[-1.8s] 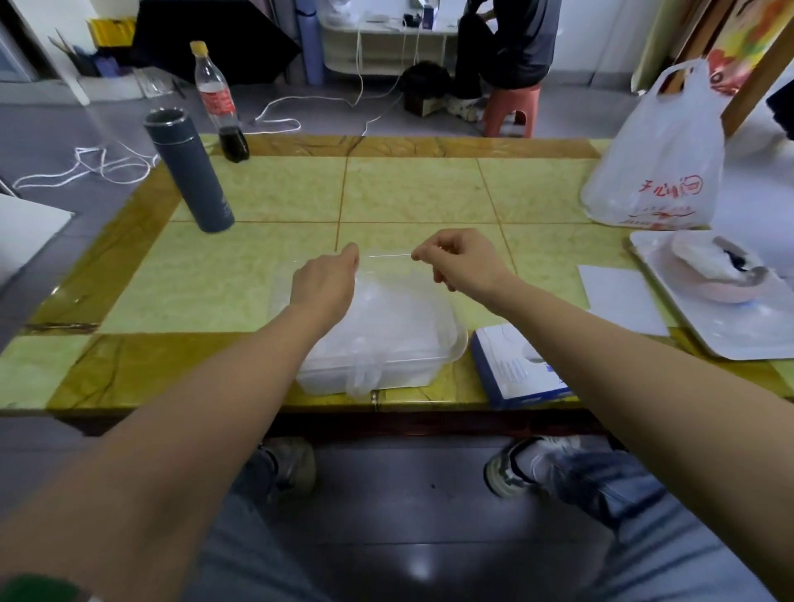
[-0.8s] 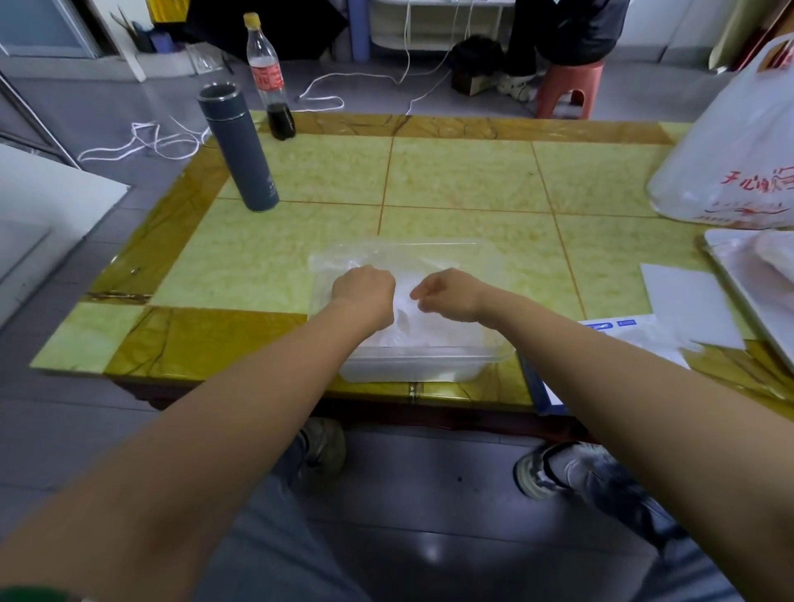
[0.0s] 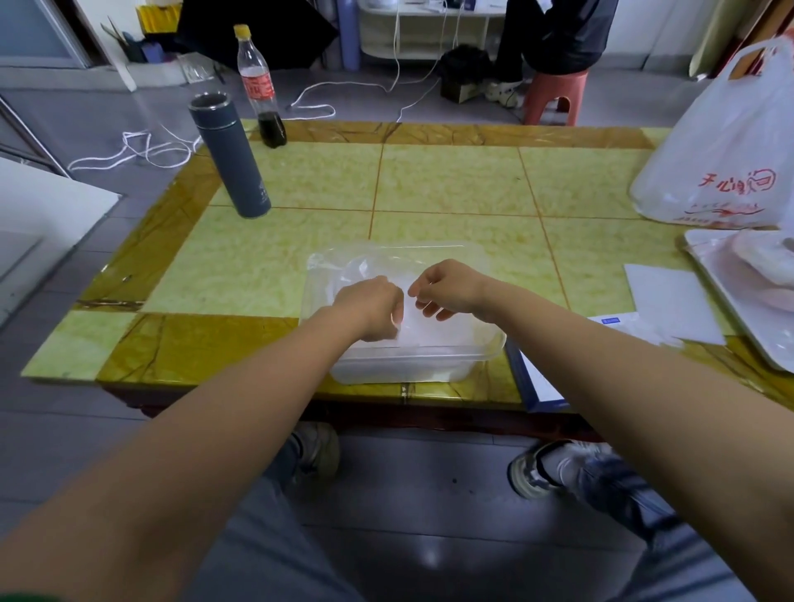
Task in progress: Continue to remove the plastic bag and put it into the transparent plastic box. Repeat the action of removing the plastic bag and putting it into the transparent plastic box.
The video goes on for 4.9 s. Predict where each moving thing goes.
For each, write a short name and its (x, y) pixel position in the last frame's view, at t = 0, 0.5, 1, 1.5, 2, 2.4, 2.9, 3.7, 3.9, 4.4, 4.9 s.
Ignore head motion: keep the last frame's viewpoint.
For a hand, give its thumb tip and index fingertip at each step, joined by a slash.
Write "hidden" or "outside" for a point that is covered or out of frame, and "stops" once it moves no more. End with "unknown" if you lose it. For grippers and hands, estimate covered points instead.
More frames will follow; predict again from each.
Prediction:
blue and white packaging box: (583, 359) (583, 359) (583, 359) (583, 359) (583, 359) (583, 359) (598, 370) (603, 369) (610, 373) (592, 366) (592, 366)
clear plastic glove: (385, 298) (387, 306) (402, 315) (399, 320) (399, 315) hidden hidden hidden hidden hidden hidden
clear plastic glove: hidden hidden hidden hidden hidden hidden (585, 348) (638, 313) (633, 317) (553, 333) (448, 352)
left hand: (389, 323)/(394, 315) (408, 336)/(417, 335) (410, 274)/(403, 319) (377, 291)/(360, 322) (380, 299)/(360, 317) (445, 267)/(440, 281) (572, 369)/(546, 345) (572, 376)/(538, 340) (622, 363)/(548, 312) (518, 298)/(519, 298) (428, 308)/(425, 300)
right hand: (419, 290)/(415, 297) (419, 285)/(411, 293) (418, 323)/(413, 327) (428, 324)/(435, 324) (423, 313)/(433, 312) (492, 271)/(479, 277) (612, 340)/(620, 336) (682, 266)/(680, 295) (674, 268)/(674, 296) (550, 273)/(535, 294) (424, 302)/(448, 287)

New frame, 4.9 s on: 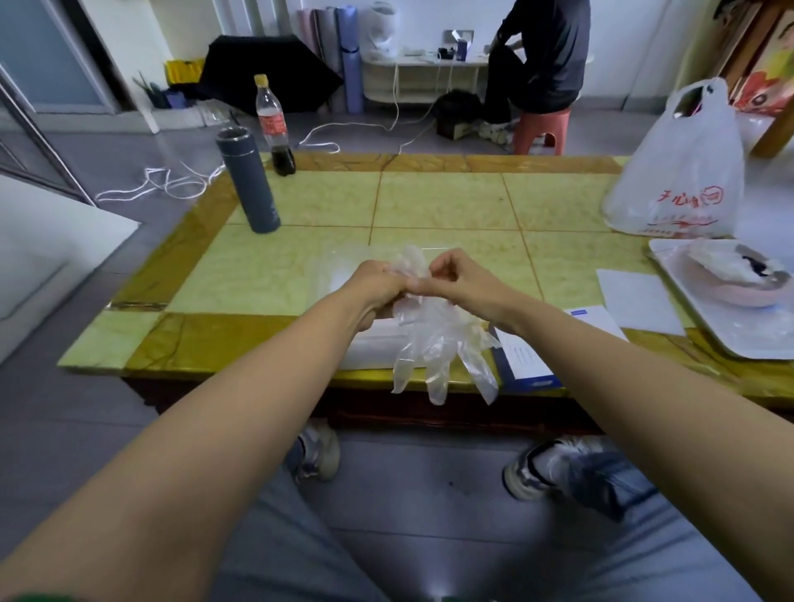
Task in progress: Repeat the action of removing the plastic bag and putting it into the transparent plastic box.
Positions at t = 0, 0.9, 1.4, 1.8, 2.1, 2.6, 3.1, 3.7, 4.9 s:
clear plastic glove: (432, 329) (404, 276) (404, 285) (396, 305) (390, 315) (396, 313) hidden hidden hidden
clear plastic glove: hidden hidden hidden hidden hidden hidden hidden (559, 339) (584, 322)
left hand: (414, 294)/(411, 285) (387, 274)/(383, 279) (386, 269)/(381, 279) (395, 303)/(391, 287) (401, 289)/(397, 295) (363, 341)/(352, 346) (367, 300)/(364, 304) (547, 356)/(528, 335) (549, 364)/(517, 338)
right hand: (409, 283)/(431, 275) (443, 278)/(446, 260) (460, 247)/(461, 234) (412, 317)/(401, 314) (409, 324)/(399, 325) (425, 332)/(431, 337) (425, 286)/(421, 293) (580, 338)/(581, 335) (613, 280)/(610, 289)

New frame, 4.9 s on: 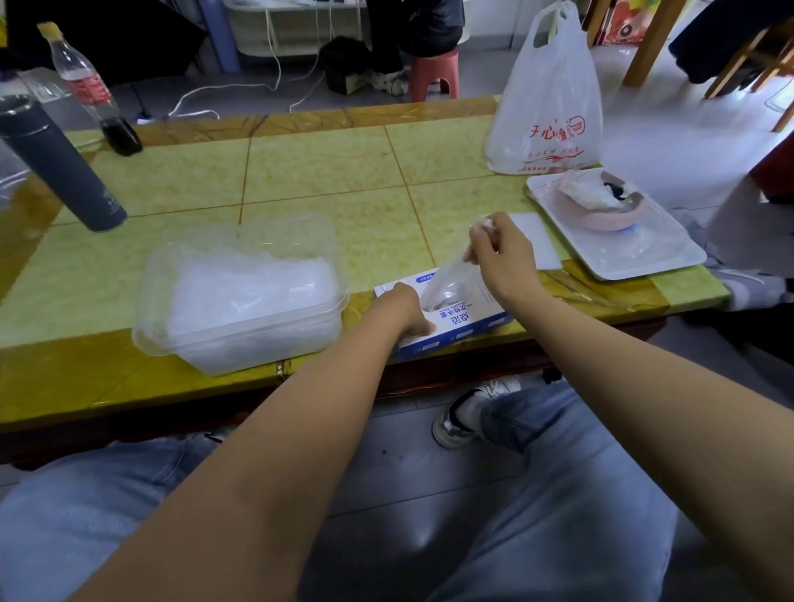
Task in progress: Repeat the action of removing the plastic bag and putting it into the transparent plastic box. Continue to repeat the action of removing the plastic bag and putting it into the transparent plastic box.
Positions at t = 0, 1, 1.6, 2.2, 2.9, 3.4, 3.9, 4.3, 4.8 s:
clear plastic glove: (457, 276) (462, 281) (312, 283) (249, 296) (267, 293) (274, 298) hidden hidden hidden
left hand: (434, 324)/(404, 302) (419, 246)/(432, 304) (293, 248)/(300, 265) (219, 254)/(191, 242) (271, 308)/(256, 302) (259, 331)/(236, 321) (237, 263)/(237, 273) (406, 260)/(405, 270) (436, 323)/(411, 300)
right hand: (476, 228)/(476, 237) (453, 264)/(451, 274) (420, 214)/(404, 238) (296, 254)/(304, 231) (262, 244)/(251, 241) (310, 311)/(314, 308) (278, 251)/(271, 254) (433, 251)/(426, 260) (445, 289)/(445, 295)

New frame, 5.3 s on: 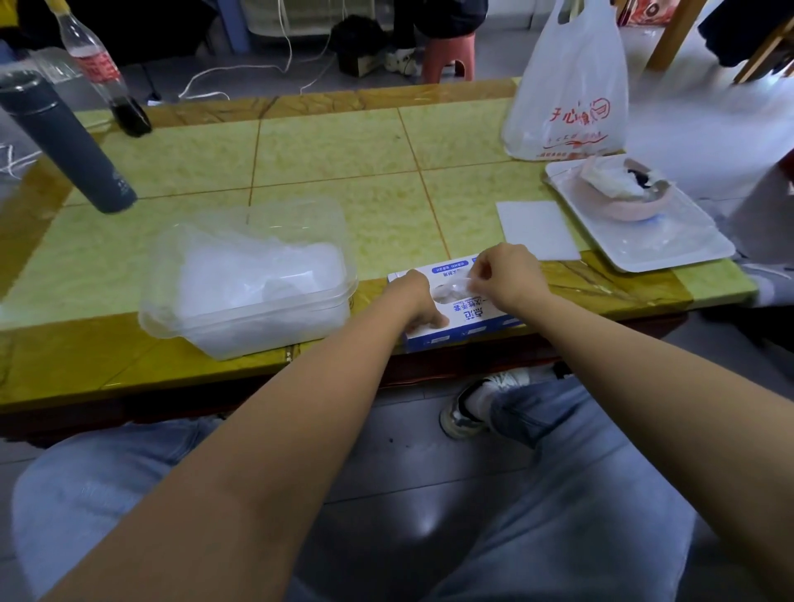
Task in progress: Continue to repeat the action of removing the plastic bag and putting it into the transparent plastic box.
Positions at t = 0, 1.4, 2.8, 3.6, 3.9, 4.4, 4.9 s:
clear plastic glove: (454, 288) (473, 266) (367, 320) (235, 245) (203, 230) (231, 230) (235, 252)
left hand: (448, 320)/(422, 296) (445, 322)/(422, 312) (356, 310)/(346, 302) (209, 229)/(226, 221) (189, 205)/(219, 210) (203, 217)/(229, 217) (238, 274)/(244, 281)
right hand: (471, 278)/(473, 283) (491, 240)/(490, 260) (383, 263)/(377, 265) (335, 185)/(330, 209) (283, 229)/(282, 209) (306, 232)/(309, 206) (282, 296)/(272, 302)

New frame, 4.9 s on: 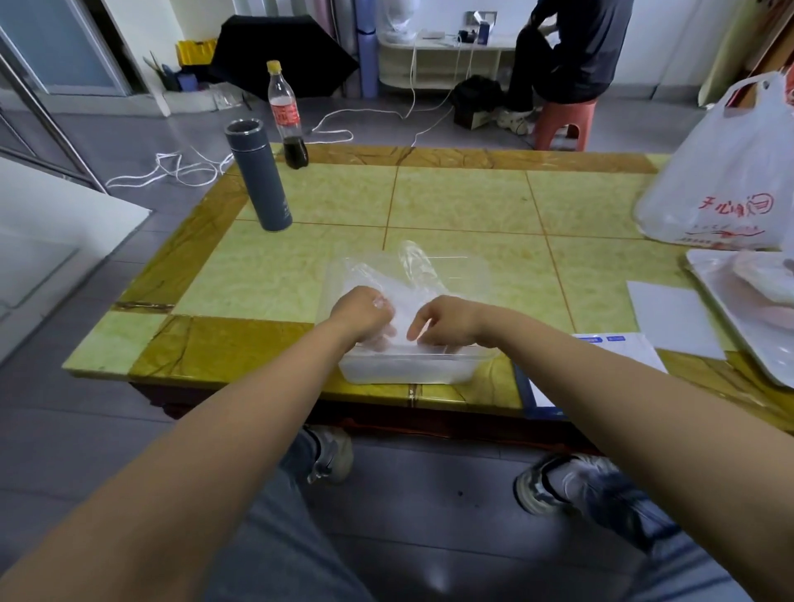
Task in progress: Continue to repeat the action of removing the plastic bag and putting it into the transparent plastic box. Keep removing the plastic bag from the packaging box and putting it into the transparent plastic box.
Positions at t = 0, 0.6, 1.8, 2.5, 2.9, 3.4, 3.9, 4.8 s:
clear plastic glove: (403, 295) (413, 320) hidden hidden hidden hidden hidden hidden
clear plastic glove: hidden hidden (603, 366) (596, 367) (604, 364) (611, 362) (617, 351) (581, 324)
left hand: (390, 311)/(392, 317) (399, 342)/(377, 334) (577, 362)/(566, 357) (569, 392)/(541, 342) (568, 393)/(540, 340) (567, 391)/(538, 339) (569, 394)/(543, 346) (568, 325)/(586, 330)
right hand: (425, 339)/(413, 342) (425, 362)/(438, 347) (632, 354)/(622, 338) (616, 366)/(624, 366) (626, 364)/(629, 362) (632, 352)/(644, 363) (664, 329)/(649, 342) (589, 345)/(608, 349)

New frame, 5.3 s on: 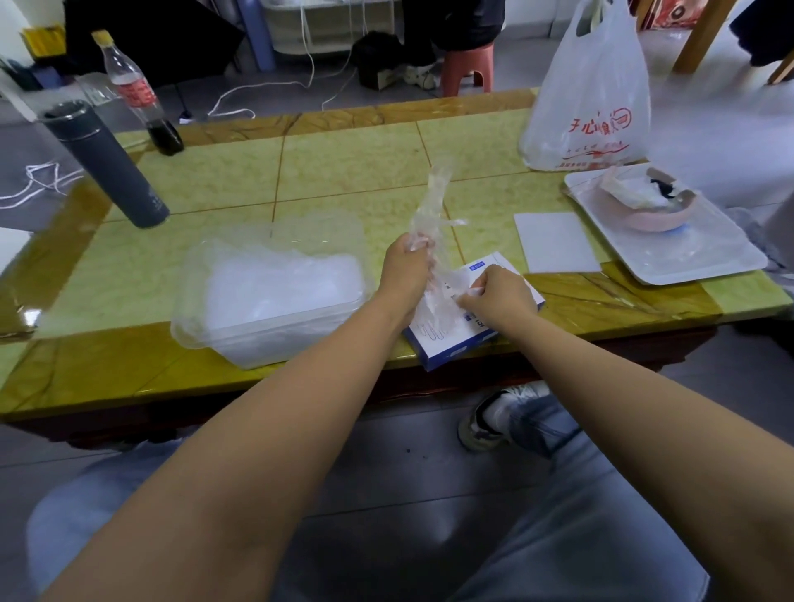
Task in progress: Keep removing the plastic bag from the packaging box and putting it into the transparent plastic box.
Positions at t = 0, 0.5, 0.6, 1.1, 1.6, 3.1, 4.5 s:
clear plastic glove: (434, 261) (420, 295) (411, 304) (387, 287) (321, 241) (295, 288) hidden
left hand: (419, 245)/(433, 249) (433, 277)/(427, 277) (422, 291)/(418, 289) (371, 290)/(376, 284) (238, 252)/(246, 254) (291, 306)/(286, 286) (412, 244)/(412, 253)
right hand: (461, 295)/(475, 296) (434, 294)/(437, 304) (436, 303)/(446, 312) (437, 291)/(426, 336) (377, 246)/(382, 231) (298, 232)/(294, 203) (450, 231)/(439, 240)

